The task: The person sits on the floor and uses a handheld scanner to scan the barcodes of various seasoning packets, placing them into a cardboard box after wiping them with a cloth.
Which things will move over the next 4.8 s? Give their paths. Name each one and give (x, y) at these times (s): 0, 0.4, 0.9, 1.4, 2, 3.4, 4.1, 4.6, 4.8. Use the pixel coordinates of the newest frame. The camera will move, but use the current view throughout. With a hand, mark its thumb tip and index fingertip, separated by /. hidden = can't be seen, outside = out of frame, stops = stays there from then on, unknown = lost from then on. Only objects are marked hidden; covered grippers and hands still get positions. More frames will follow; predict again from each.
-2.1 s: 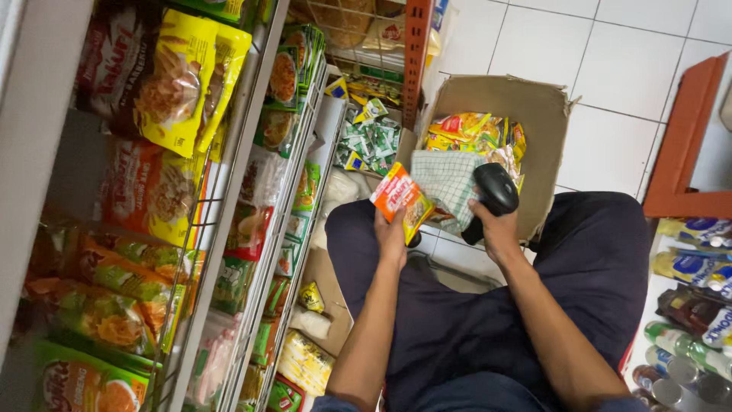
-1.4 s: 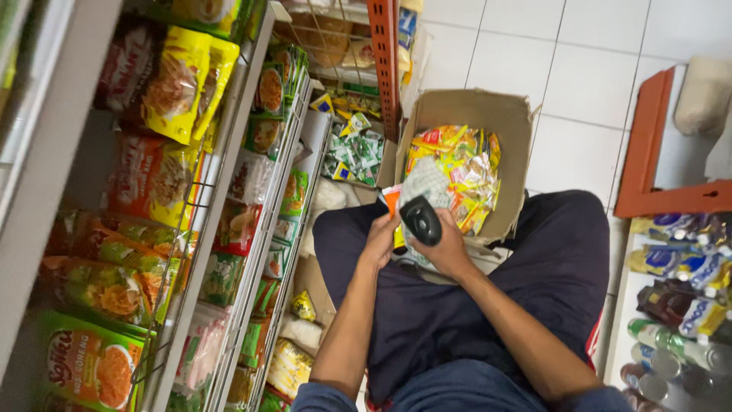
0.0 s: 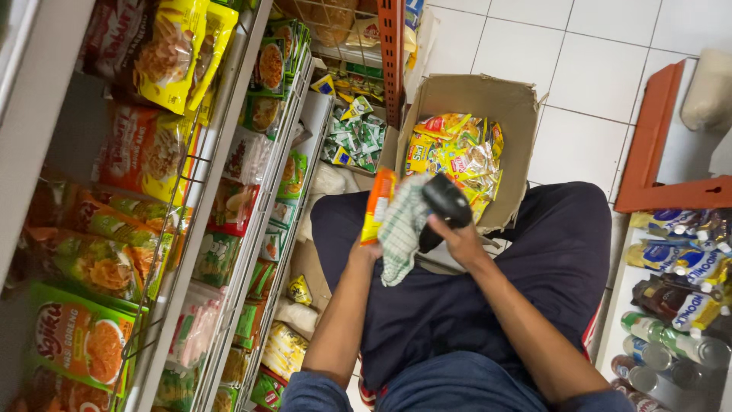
black handheld barcode scanner: (446, 201) (409, 222) (432, 211) (439, 200) (425, 176) (448, 186) (431, 219) (454, 201) (475, 200)
green checked cloth: (403, 227) (392, 255) (405, 230) (404, 207) (389, 184) (374, 199) stops
orange and yellow Taburi packet: (377, 206) (376, 207) (388, 203) (378, 198) (347, 204) (410, 190) (391, 183) (415, 197) (432, 190)
left hand: (390, 199)/(410, 196) (387, 208)/(404, 207) (387, 207)/(398, 203) (366, 189)/(376, 183) (344, 199)/(357, 199) (394, 204)/(406, 196) (395, 209)/(395, 194) (419, 222)/(424, 206) (450, 267)/(428, 213)
right hand: (428, 222)/(439, 187) (395, 243)/(406, 205) (415, 226)/(428, 198) (416, 220)/(424, 205) (417, 193)/(425, 179) (427, 200)/(434, 193) (416, 233)/(422, 236) (429, 221)/(435, 200) (441, 221)/(440, 190)

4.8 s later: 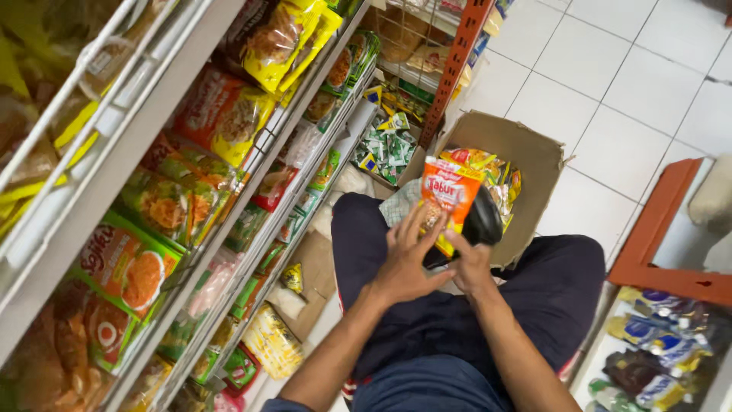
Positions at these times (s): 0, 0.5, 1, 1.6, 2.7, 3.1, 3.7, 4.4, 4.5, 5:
black handheld barcode scanner: (483, 220) (443, 216) (392, 187) (320, 116) (339, 146) (471, 235) (458, 225) (442, 238) stops
orange and yellow Taburi packet: (447, 201) (385, 214) (320, 194) (225, 151) (202, 131) stops
left hand: (449, 273)/(442, 218) (363, 243)/(361, 232) (305, 252)/(278, 225) (239, 223)/(229, 217) (286, 197)/(252, 170) (424, 257)/(426, 235) (428, 270)/(434, 254) (430, 264)/(433, 245) stops
right hand: (448, 231)/(452, 205) (416, 243)/(421, 212) (361, 219)/(373, 189) (282, 149)/(298, 123) (318, 171)/(319, 149) (453, 239)/(456, 234) (451, 239)/(452, 239) (440, 249)/(439, 240) (438, 250)/(439, 241) (443, 252)/(444, 245)

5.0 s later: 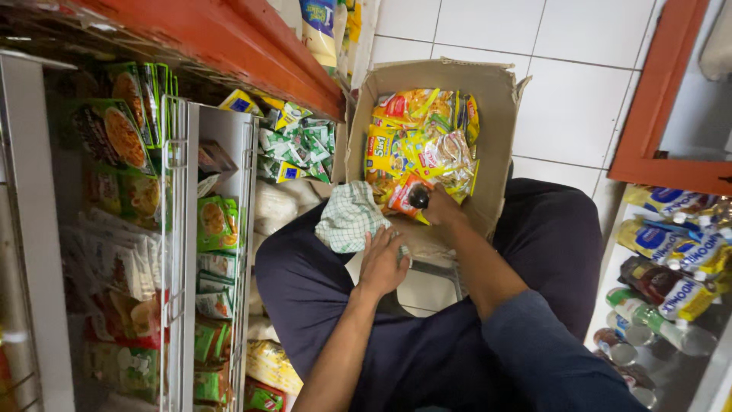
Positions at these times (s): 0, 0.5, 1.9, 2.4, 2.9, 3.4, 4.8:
black handheld barcode scanner: (417, 197) (418, 201) (450, 242) (386, 222) (466, 245) (362, 244) (430, 253)
green checked cloth: (351, 217) (351, 217) (351, 217) (362, 194) (421, 209) (322, 222) (371, 233)
orange and yellow Taburi packet: (407, 195) (407, 222) (410, 286) (325, 295) (314, 289) (313, 314) (302, 299)
left hand: (406, 259)/(403, 234) (409, 249)/(404, 228) (384, 244)/(392, 234) (312, 265)/(312, 243) (309, 258)/(318, 237) (315, 268)/(331, 248) (309, 260)/(328, 236)
right hand: (427, 211)/(427, 199) (420, 217)/(422, 201) (430, 265)/(436, 238) (376, 234)/(373, 231) (437, 262)/(446, 237) (345, 266)/(352, 250) (401, 274)/(411, 258)

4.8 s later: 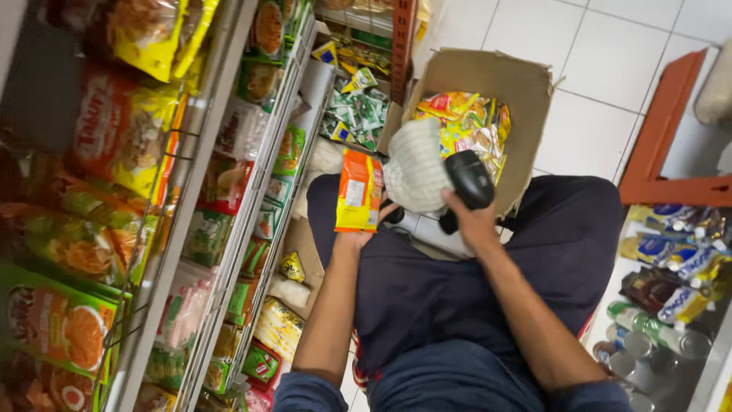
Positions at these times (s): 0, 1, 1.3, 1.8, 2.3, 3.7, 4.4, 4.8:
black handheld barcode scanner: (469, 180) (471, 184) (465, 190) (487, 189) (490, 181) (448, 191) (313, 155) (260, 114)
green checked cloth: (416, 167) (447, 216) (457, 220) (451, 234) stops
orange and yellow Taburi packet: (359, 191) (398, 198) (420, 185) (424, 185) (421, 178) (395, 192) (233, 195) (183, 180)
left hand: (357, 185)/(375, 172) (377, 189)/(411, 182) (364, 187)/(417, 174) (420, 196)/(429, 186) (429, 207)/(423, 184) (377, 282)/(338, 253) (238, 274)/(221, 271) (211, 273)/(176, 276)
right hand: (441, 195)/(451, 186) (472, 199)/(477, 188) (468, 208)/(477, 195) (466, 192)/(469, 185) (466, 188)/(467, 186) (431, 223)/(407, 190) (293, 200)/(294, 168) (237, 153)/(243, 126)

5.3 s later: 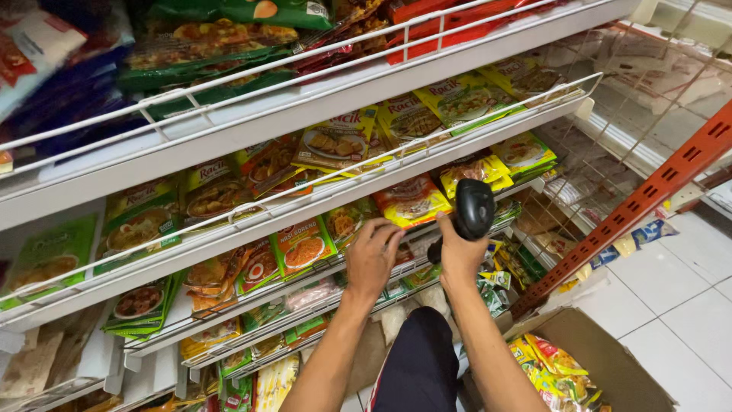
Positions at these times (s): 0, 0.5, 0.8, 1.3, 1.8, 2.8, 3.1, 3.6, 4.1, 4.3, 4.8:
black handheld barcode scanner: (474, 208) (502, 252) (530, 357) outside outside outside outside outside outside outside outside
orange and yellow Taburi packet: hidden hidden hidden (510, 409) outside (533, 383) outside outside outside outside outside
left hand: (402, 234)/(397, 227) (437, 255)/(434, 229) (508, 359)/(515, 334) outside outside/(484, 404) (516, 373)/(518, 367) (491, 394)/(505, 393) outside outside outside outside/(533, 397)
right hand: (442, 216)/(458, 212) (473, 257)/(484, 251) (513, 367)/(515, 361) outside outside outside outside outside outside outside outside

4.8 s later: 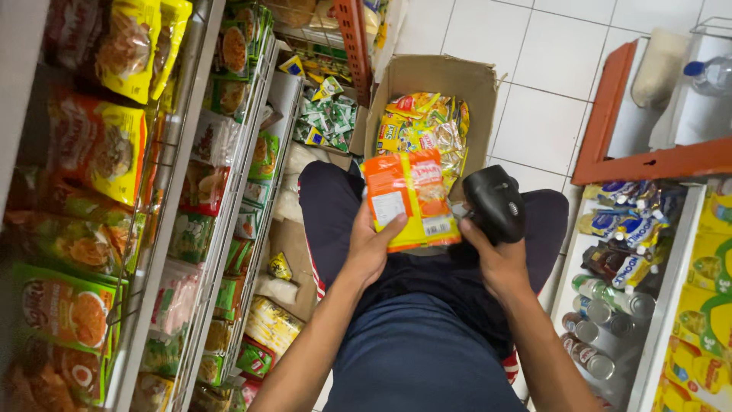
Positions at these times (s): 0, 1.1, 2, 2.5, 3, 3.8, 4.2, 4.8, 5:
black handheld barcode scanner: (494, 204) (478, 205) (317, 153) (220, 118) (216, 122) (455, 185) (443, 165) (448, 146) (448, 143)
green checked cloth: (418, 207) (418, 207) (418, 207) (418, 207) (418, 207) (421, 205) (416, 222) stops
orange and yellow Taburi packet: (411, 199) (434, 190) (229, 197) (129, 184) (116, 163) (116, 163) hidden hidden hidden
left hand: (405, 217)/(393, 185) (411, 232)/(425, 201) (227, 250)/(198, 241) (176, 249)/(158, 250) (175, 231)/(135, 219) (414, 206)/(410, 189) (418, 175)/(412, 169) (427, 159)/(418, 140) (428, 159)/(424, 150)
right hand: (460, 227)/(469, 204) (432, 241)/(448, 208) (299, 198)/(303, 167) (196, 162)/(204, 140) (208, 164)/(200, 146) (444, 194)/(442, 193) (436, 173)/(443, 181) (441, 155)/(449, 159) (441, 153)/(451, 158)

